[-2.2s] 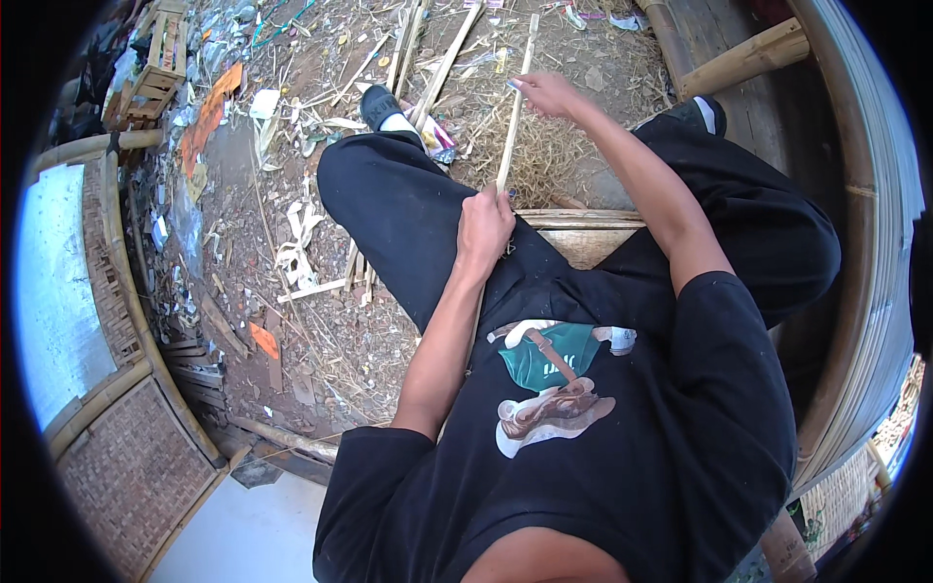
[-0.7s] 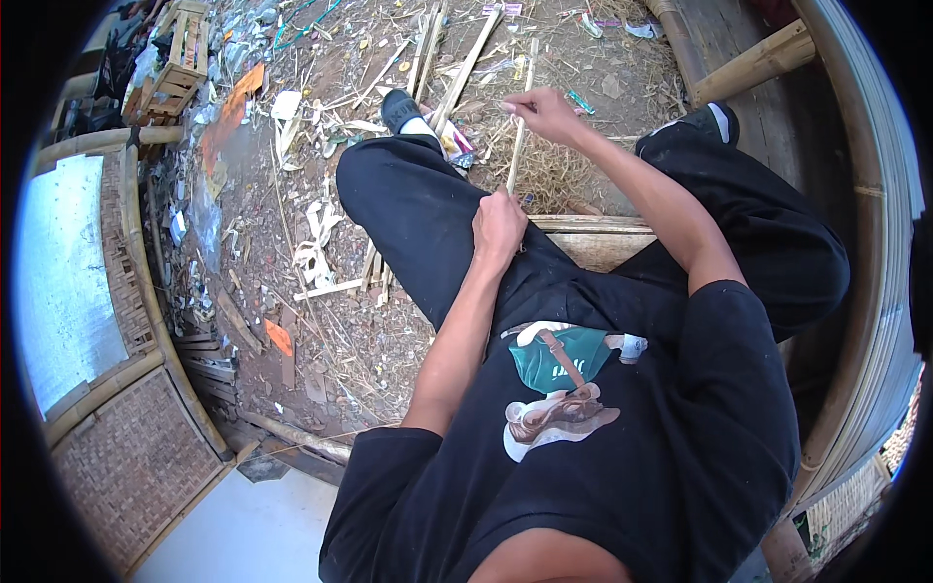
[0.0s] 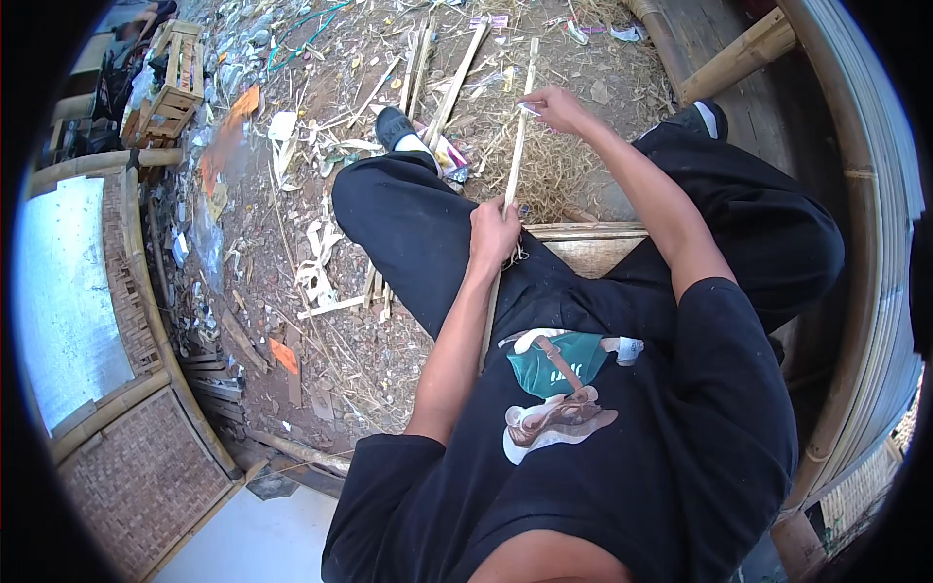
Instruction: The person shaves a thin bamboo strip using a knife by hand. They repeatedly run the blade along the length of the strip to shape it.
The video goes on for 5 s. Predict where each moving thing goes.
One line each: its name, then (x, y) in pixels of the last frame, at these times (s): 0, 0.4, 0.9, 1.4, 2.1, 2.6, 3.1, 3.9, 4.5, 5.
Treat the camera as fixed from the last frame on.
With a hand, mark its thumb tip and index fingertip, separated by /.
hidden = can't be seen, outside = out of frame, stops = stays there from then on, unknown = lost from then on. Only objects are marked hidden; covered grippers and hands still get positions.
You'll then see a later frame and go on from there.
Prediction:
small metal knife blade: (529, 108) (536, 110) (527, 107) (532, 110) (528, 103) (526, 106) (518, 124) (531, 114) (537, 117) (536, 122)
right hand: (528, 112)/(521, 97) (536, 110)/(533, 93) (532, 102)/(517, 95) (538, 106)/(521, 97) (528, 101)/(516, 95) (540, 105)/(517, 95) (527, 117)/(503, 113) (539, 109)/(519, 103) (534, 114)/(522, 107) (525, 110)/(526, 111)

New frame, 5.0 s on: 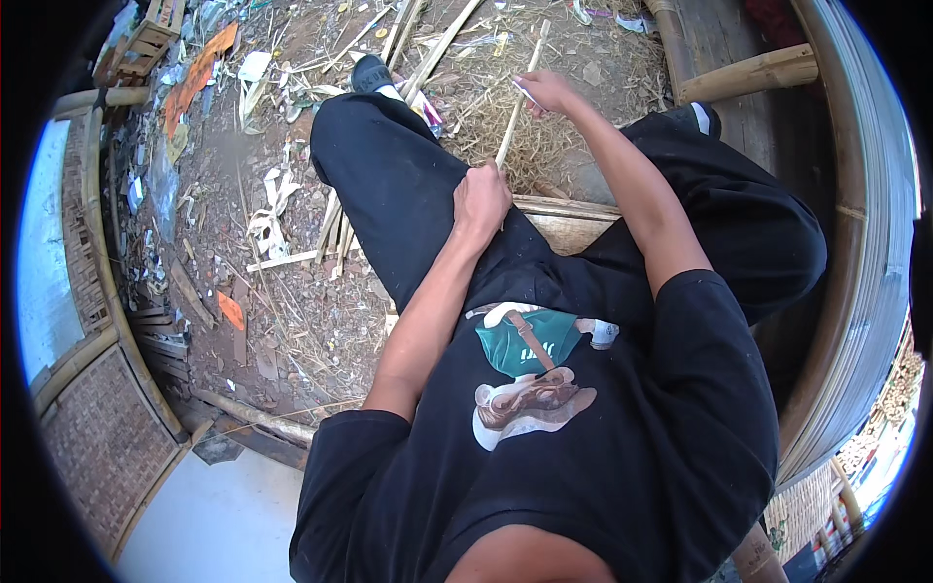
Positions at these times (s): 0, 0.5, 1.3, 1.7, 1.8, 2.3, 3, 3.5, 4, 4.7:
small metal knife blade: (522, 90) (518, 80) (484, 94) (499, 96) (494, 98) (484, 93) (451, 55) (459, 51) (537, 64) (528, 55)
left hand: (500, 170)/(493, 172) (501, 169)/(493, 171) (490, 166)/(482, 173) (490, 167)/(481, 175) (489, 167)/(480, 175) (490, 166)/(482, 172) (489, 159)/(478, 165) (493, 151)/(480, 160) (480, 135)/(492, 154) (501, 148)/(503, 159)
right hand: (513, 76)/(513, 78) (519, 81)/(518, 79) (476, 96)/(477, 88) (487, 98)/(493, 87) (489, 95)/(492, 89) (481, 86)/(485, 89) (441, 56)/(449, 65) (441, 50)/(444, 60) (531, 62)/(526, 54) (529, 61)/(521, 47)

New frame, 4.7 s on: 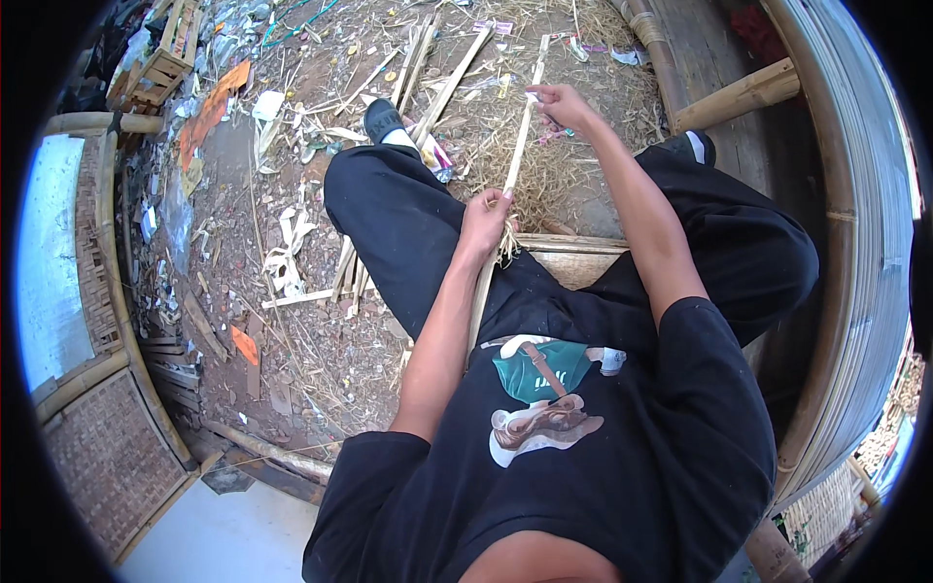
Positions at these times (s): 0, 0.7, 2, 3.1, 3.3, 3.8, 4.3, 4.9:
small metal knife blade: (534, 96) (523, 116) (520, 125) (548, 131) (521, 121) (520, 122) (526, 128) (516, 129)
right hand: (534, 102)/(527, 89) (529, 113)/(523, 107) (519, 124)/(526, 125) (544, 130)/(545, 120) (525, 119)/(517, 109) (525, 119)/(516, 113) (526, 126)/(517, 118) (514, 124)/(513, 126)

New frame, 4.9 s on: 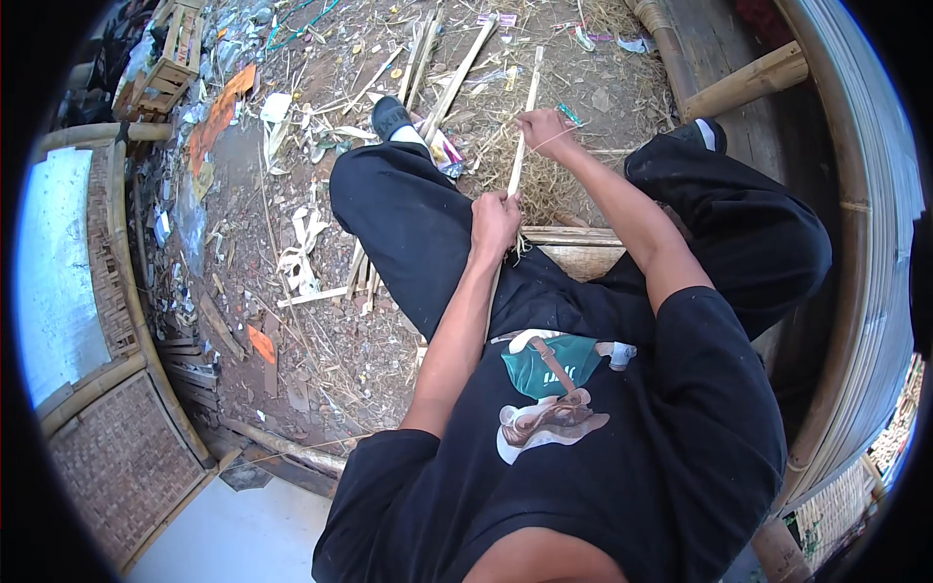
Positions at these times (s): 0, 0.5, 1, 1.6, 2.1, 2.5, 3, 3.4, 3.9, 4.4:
small metal knife blade: (520, 122) (520, 135) (515, 110) (530, 114) (515, 132) (498, 149) (525, 121) (516, 143) (513, 128) (522, 130)
right hand: (518, 118)/(517, 120) (518, 132)/(512, 129) (517, 116)/(512, 116) (532, 122)/(521, 110) (521, 129)/(504, 120) (511, 146)/(493, 135) (530, 118)/(517, 106) (524, 141)/(507, 129) (526, 129)/(504, 113) (536, 129)/(514, 116)

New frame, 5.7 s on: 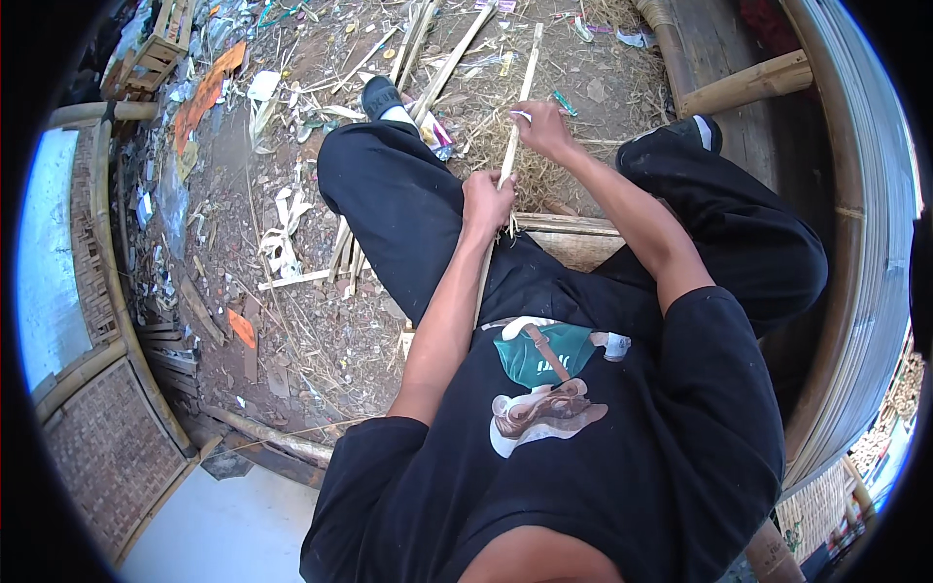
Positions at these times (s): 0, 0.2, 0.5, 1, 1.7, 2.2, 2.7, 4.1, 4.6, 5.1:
small metal knife blade: (520, 117) (518, 125) (518, 117) (515, 130) (512, 140) (551, 126) (519, 109) (510, 107) (509, 129) (507, 128)
right hand: (516, 109)/(514, 105) (513, 119)/(508, 113) (520, 117)/(519, 114) (504, 139)/(507, 112) (509, 134)/(501, 129) (539, 134)/(543, 115) (509, 108)/(507, 94) (518, 106)/(507, 96) (513, 123)/(500, 112) (498, 130)/(501, 119)

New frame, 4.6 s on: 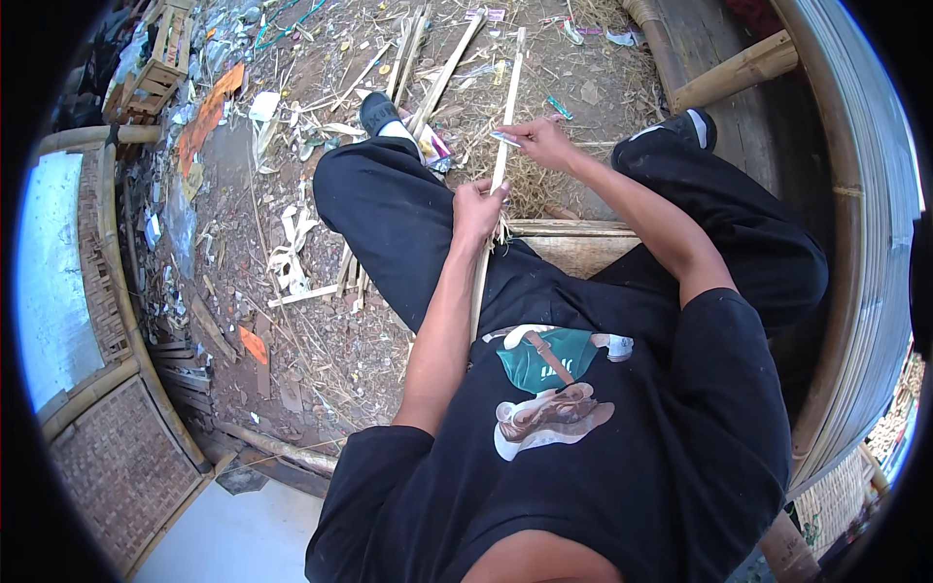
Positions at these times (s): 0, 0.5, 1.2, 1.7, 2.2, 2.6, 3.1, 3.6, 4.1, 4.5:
long thin bamboo strip: (497, 178) (495, 179) (496, 180) (492, 182) (448, 185) (456, 183) (486, 178) (495, 188) (490, 180) (479, 181)
small metal knife blade: (504, 138) (502, 137) (491, 138) (481, 116) (471, 127) (491, 137) (523, 117) (528, 110) (519, 89) (546, 109)
left hand: (508, 182)/(505, 185) (504, 181)/(501, 186) (506, 179)/(501, 185) (481, 157)/(501, 175) (412, 141)/(460, 134) (432, 109)/(475, 127) (474, 133)/(496, 148) (491, 166)/(512, 196) (484, 170)/(494, 204) (483, 166)/(487, 197)
right hand: (508, 132)/(494, 121) (493, 140)/(495, 128) (487, 135)/(486, 132) (480, 122)/(491, 112) (465, 88)/(439, 99) (517, 94)/(484, 96) (510, 101)/(494, 116) (520, 97)/(504, 113) (510, 84)/(501, 108) (535, 110)/(539, 120)

